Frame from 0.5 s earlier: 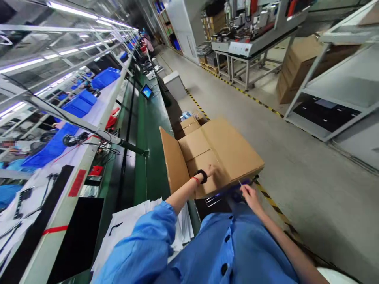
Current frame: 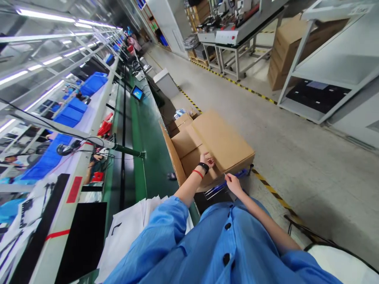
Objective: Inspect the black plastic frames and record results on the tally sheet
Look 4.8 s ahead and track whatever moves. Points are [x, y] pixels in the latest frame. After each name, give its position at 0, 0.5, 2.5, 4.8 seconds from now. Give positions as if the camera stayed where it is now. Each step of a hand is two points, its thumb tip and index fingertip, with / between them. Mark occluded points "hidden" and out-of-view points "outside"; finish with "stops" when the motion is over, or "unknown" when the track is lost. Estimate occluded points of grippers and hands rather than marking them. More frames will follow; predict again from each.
brown cardboard box: [210, 151] hidden [204, 137] hidden
thin metal tweezers: [225, 174] [246, 155] hidden hidden
right hand: [218, 175]/[220, 174] [239, 155]/[243, 163] unknown

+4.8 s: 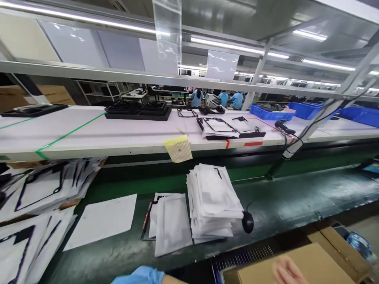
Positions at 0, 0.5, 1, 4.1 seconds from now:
thin metal tweezers: hidden [140, 124] [135, 133] hidden

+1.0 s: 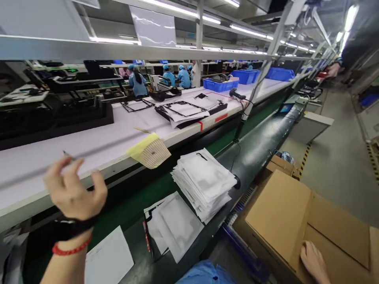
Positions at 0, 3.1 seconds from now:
brown cardboard box: [308, 233] [301, 236]
left hand: [99, 167]/[84, 157] [252, 232]/[249, 219]
right hand: [288, 233]/[291, 228] [291, 215]/[292, 206]

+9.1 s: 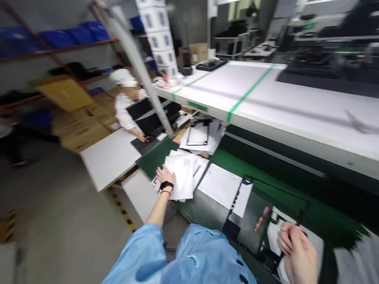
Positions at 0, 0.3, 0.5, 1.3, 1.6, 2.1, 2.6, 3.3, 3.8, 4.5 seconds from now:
black plastic frame: [266, 217] [281, 236] [290, 248] outside outside outside outside outside outside [315, 280]
white protective sheet: [181, 174] [178, 181] stops
left hand: [184, 162]/[179, 160] [225, 175]/[241, 185] [243, 205]/[255, 220] outside [239, 279]/outside outside/[236, 275] outside outside [200, 231]/[201, 254] [244, 214]/[248, 200]
right hand: [295, 226]/[283, 234] [319, 243]/[299, 252] [322, 260]/[300, 262] outside/[309, 278] outside/[306, 282] outside outside outside outside outside

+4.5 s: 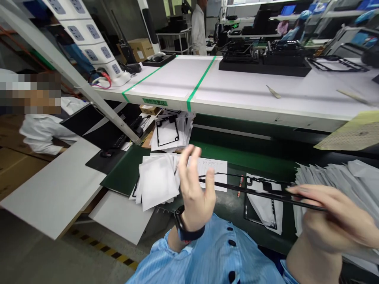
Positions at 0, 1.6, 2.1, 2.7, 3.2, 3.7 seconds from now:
black plastic frame: [261, 189] [246, 207] [235, 210] [223, 198] [226, 208] [247, 176]
left hand: [212, 171]/[213, 159] [176, 211]/[206, 201] [164, 180]/[202, 193] [170, 164]/[195, 184] [198, 143]/[202, 164] [214, 167]/[219, 163]
right hand: [298, 187]/[288, 191] [279, 213]/[277, 203] [283, 230]/[266, 210] [272, 221]/[261, 200] [233, 229]/[219, 224] [288, 164]/[277, 166]

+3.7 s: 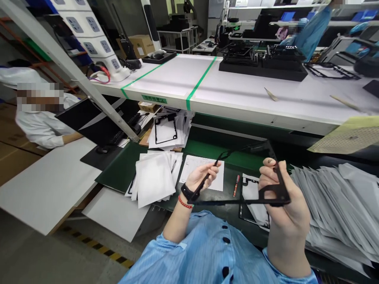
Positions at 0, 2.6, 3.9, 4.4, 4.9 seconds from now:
black plastic frame: [243, 175] [153, 180] [153, 180] [153, 180] hidden
black plastic frame: hidden outside [224, 194] [232, 175] [257, 182]
white protective sheet: hidden outside [219, 206] [189, 173] [155, 176]
left hand: [212, 166]/[216, 161] [195, 174]/[193, 172] [213, 185]/[205, 176] [176, 172]/[175, 174] [177, 155]/[170, 148]
right hand: [282, 162]/[271, 165] outside [226, 189]/[229, 189] [236, 179]/[237, 186] [263, 197]/[256, 201]

